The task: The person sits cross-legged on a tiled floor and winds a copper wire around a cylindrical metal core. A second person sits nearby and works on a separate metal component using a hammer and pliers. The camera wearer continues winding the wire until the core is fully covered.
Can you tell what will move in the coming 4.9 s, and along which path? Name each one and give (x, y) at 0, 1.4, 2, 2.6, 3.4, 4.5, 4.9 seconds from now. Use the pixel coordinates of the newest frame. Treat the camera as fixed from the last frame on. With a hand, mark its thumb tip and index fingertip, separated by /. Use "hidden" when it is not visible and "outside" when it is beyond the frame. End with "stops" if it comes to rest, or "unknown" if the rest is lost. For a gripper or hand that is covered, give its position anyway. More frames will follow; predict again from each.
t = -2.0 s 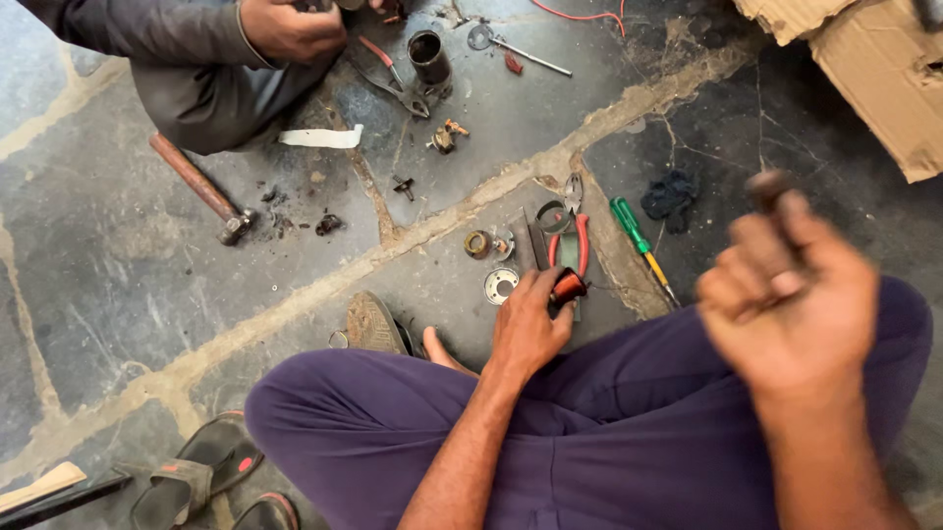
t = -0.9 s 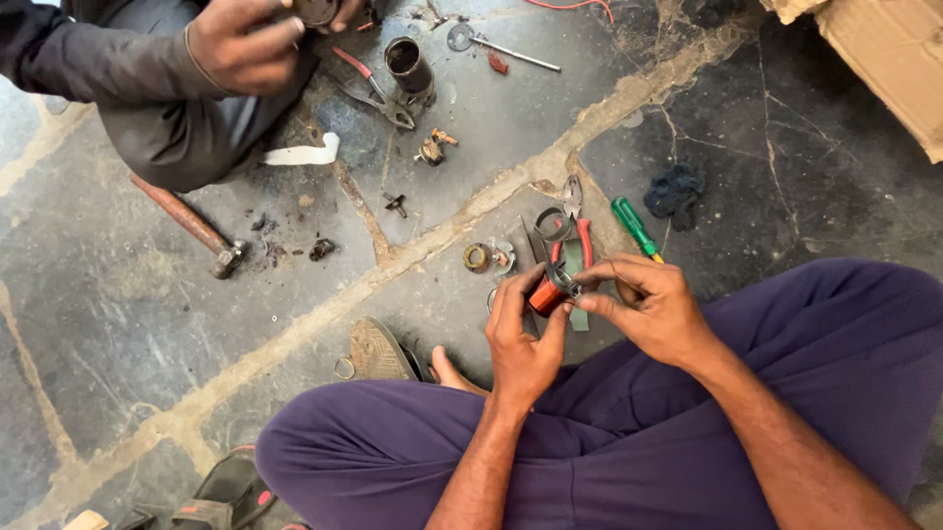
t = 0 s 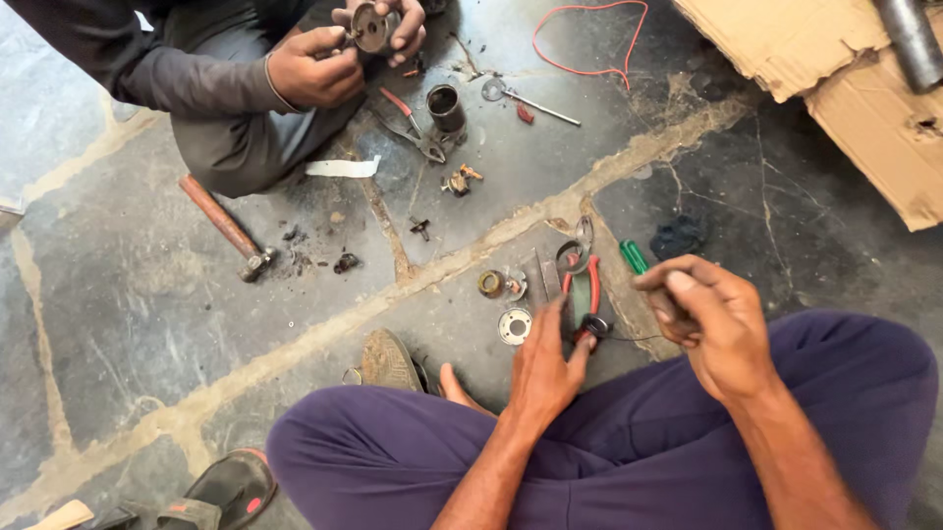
metal core spool wound with copper wire: (589, 331) (558, 326) (571, 354) (553, 336) (528, 312) (581, 347) (575, 391)
loose copper wire bundle: (637, 339) (529, 304) (548, 323) (528, 321) hidden (495, 333) (454, 343)
left hand: (591, 340)/(562, 293) (507, 303)/(526, 291) (541, 320)/(558, 309) (515, 304)/(521, 288) (550, 334)/(555, 324) (440, 292)/(472, 308) (380, 291)/(392, 296)
right hand: (673, 282)/(643, 284) (540, 324)/(540, 311) (560, 333)/(547, 339) (570, 365)/(554, 347) (561, 373)/(552, 303) (598, 322)/(553, 311) (557, 412)/(537, 337)

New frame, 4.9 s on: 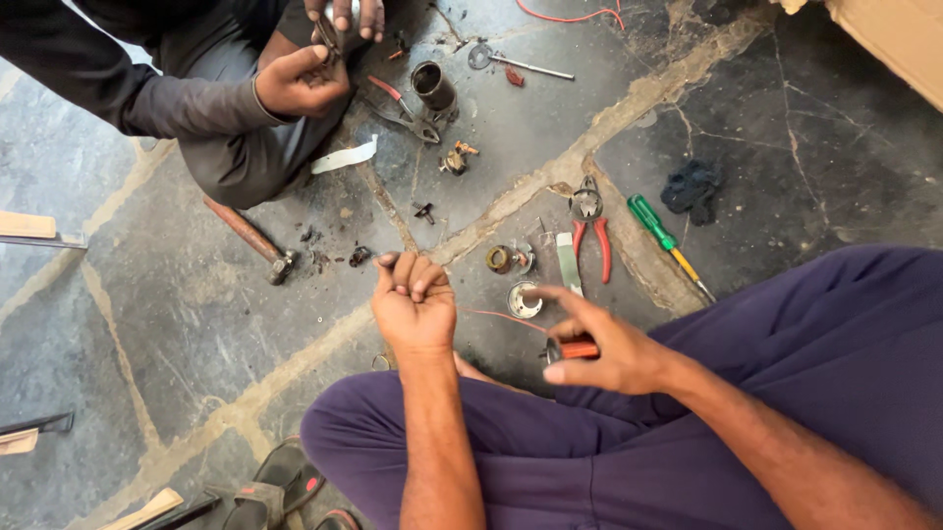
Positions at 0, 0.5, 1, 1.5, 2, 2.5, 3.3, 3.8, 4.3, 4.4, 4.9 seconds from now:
metal core spool wound with copper wire: (573, 350) (646, 297) (660, 285) (612, 307) (595, 291) (659, 279) (582, 331) (579, 289) (616, 276) (626, 276) (649, 263)
loose copper wire bundle: (454, 306) (584, 286) (588, 293) (525, 276) (497, 294) (609, 307) (505, 274) (505, 287) (565, 294) (579, 301) (594, 281)
left hand: (377, 257)/(387, 261) (582, 285)/(563, 299) (593, 303)/(573, 310) (513, 271)/(538, 258) (457, 251)/(482, 264) (631, 324)/(603, 312) (522, 264)/(529, 279) (474, 258)/(500, 253) (583, 289)/(579, 284) (606, 323)/(586, 302) (594, 285)/(592, 308)
right hand: (553, 372)/(533, 296) (624, 302)/(602, 298) (668, 266)/(614, 281) (580, 333)/(582, 301) (569, 298)/(571, 266) (675, 223)/(631, 254) (570, 348)/(573, 327) (580, 299)/(578, 272) (638, 256)/(615, 258) (647, 249)/(620, 258) (676, 225)/(638, 241)

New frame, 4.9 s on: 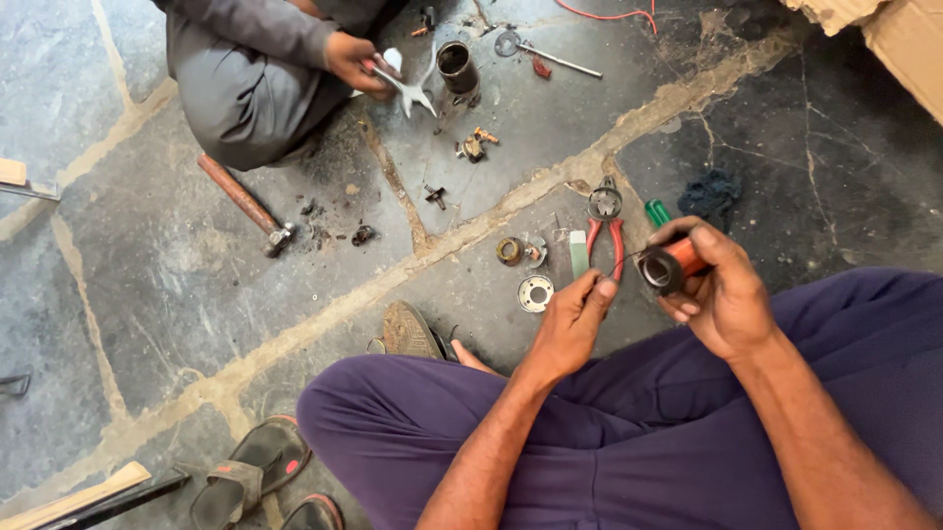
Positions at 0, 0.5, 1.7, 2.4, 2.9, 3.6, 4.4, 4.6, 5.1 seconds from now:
metal core spool wound with copper wire: (673, 264) (580, 341) (646, 275) (670, 289) (637, 294) (662, 254) (704, 243) (713, 248) (715, 252)
loose copper wire bundle: (610, 278) (547, 286) (608, 299) (608, 312) (568, 291) (529, 280) (560, 301) (562, 290) (567, 283)
left hand: (611, 282)/(604, 304) (527, 265)/(552, 285) (632, 324)/(597, 305) (614, 334)/(610, 305) (564, 302)/(555, 297) (534, 288)/(530, 284) (562, 314)/(562, 306) (551, 305)/(556, 295) (572, 290)/(566, 297)
right hand: (706, 228)/(663, 241) (567, 337)/(576, 325) (677, 248)/(639, 255) (659, 253)/(638, 267) (630, 299)/(619, 281) (661, 240)/(658, 239) (750, 207)/(695, 225) (761, 206)/(700, 224) (751, 205)/(690, 221)

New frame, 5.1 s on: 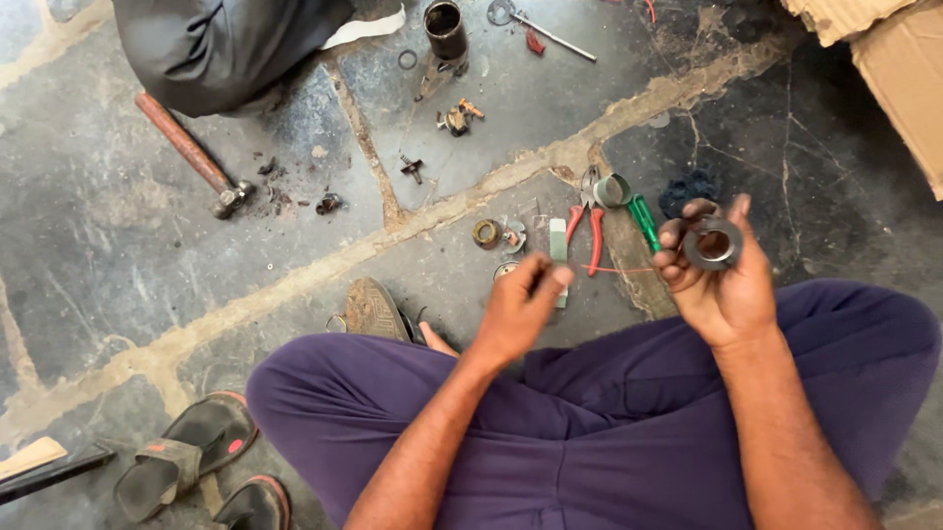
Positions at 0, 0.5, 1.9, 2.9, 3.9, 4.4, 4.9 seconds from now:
metal core spool wound with copper wire: (712, 244) (560, 337) (576, 314) (621, 269) (564, 299) (597, 262) (607, 260)
loose copper wire bundle: (560, 266) (477, 256) (509, 280) (578, 311) (483, 275) (522, 264) (571, 306)
left hand: (566, 274)/(556, 281) (468, 233)/(479, 236) (481, 252)/(496, 271) (607, 320)/(589, 310) (454, 238)/(486, 263) (517, 246)/(533, 256) (575, 274)/(589, 298)
right hand: (750, 201)/(691, 212) (546, 337)/(546, 334) (569, 306)/(567, 307) (652, 251)/(624, 240) (559, 290)/(565, 290) (593, 275)/(609, 247) (625, 261)/(615, 240)

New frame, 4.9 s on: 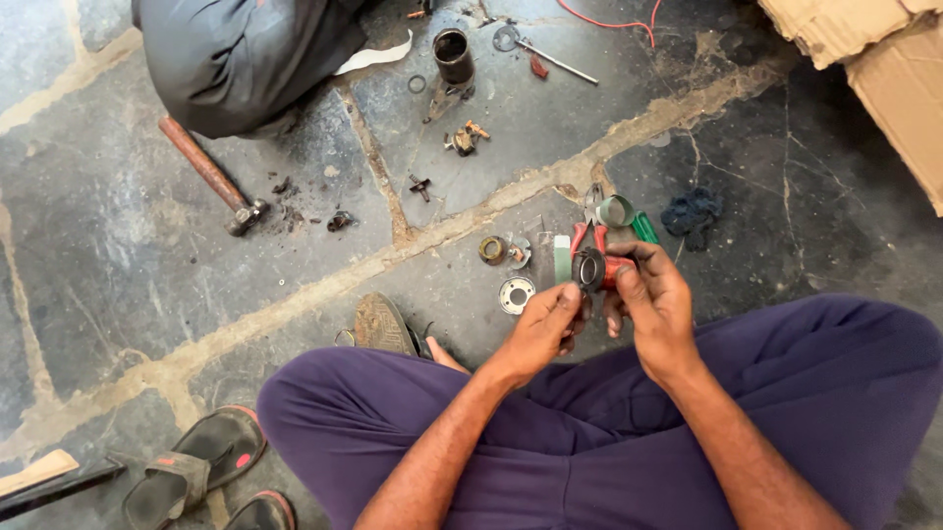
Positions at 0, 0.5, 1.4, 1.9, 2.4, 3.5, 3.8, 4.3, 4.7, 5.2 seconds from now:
metal core spool wound with copper wire: (606, 271) (602, 276) (556, 320) (581, 283) (583, 281) (647, 269) (663, 235) (539, 319) (590, 302) (602, 283)
loose copper wire bundle: (572, 317) (571, 311) (480, 280) (497, 277) (507, 281) (593, 317) (585, 309) (475, 280) (483, 277) (566, 309)
left hand: (575, 286)/(589, 309) (589, 303)/(596, 308) (451, 245)/(484, 272) (474, 249)/(505, 253) (488, 248)/(515, 253) (597, 325)/(600, 324) (593, 300)/(600, 310) (445, 248)/(473, 260) (443, 246)/(492, 270) (583, 321)/(564, 298)
right hand: (623, 271)/(614, 252) (627, 264)/(607, 255) (549, 321)/(555, 310) (580, 302)/(589, 266) (585, 299)/(592, 268) (642, 270)/(652, 244) (664, 239)/(673, 219) (534, 342)/(545, 306) (580, 315)/(590, 286) (630, 270)/(598, 274)

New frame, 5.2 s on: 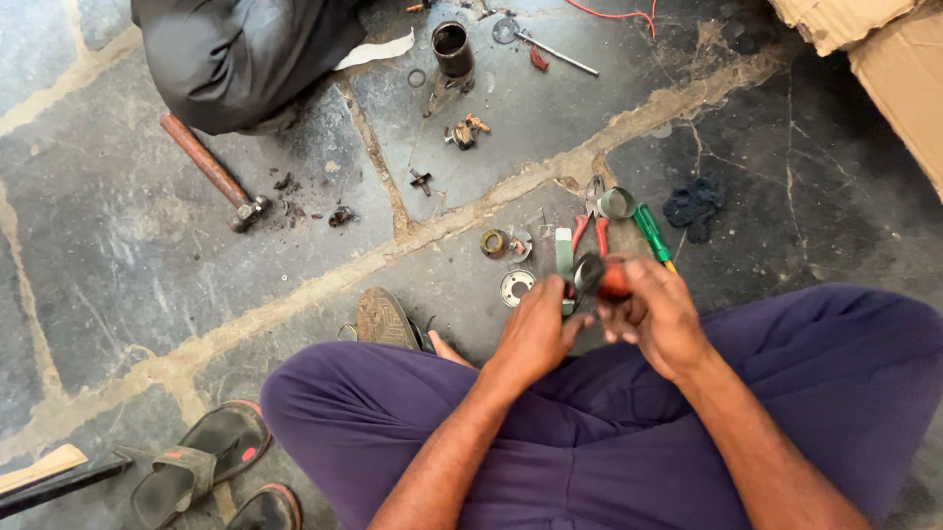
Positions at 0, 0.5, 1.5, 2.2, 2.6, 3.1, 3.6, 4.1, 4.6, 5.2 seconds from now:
metal core spool wound with copper wire: (604, 278) (629, 253) (585, 282) (569, 295) (578, 281) (572, 362) (711, 273) (693, 242) (577, 323) (601, 287)
loose copper wire bundle: (569, 305) (576, 319) (501, 264) (483, 271) (469, 275) (490, 248) (637, 313) (587, 285) (529, 280) (489, 275)
left hand: (586, 316)/(567, 294) (570, 291)/(603, 318) (482, 243)/(511, 222) (467, 243)/(488, 227) (439, 247)/(479, 268) (465, 217)/(493, 213) (648, 328)/(627, 316) (597, 269)/(601, 292) (497, 244)/(528, 262) (458, 250)/(490, 244)
right hand: (633, 265)/(601, 269) (654, 242)/(628, 242) (579, 301)/(593, 271) (568, 313)/(578, 283) (575, 300)/(592, 266) (581, 377)/(566, 351) (718, 260)/(697, 248) (694, 237)/(688, 225) (577, 342)/(570, 319) (621, 266)/(596, 285)

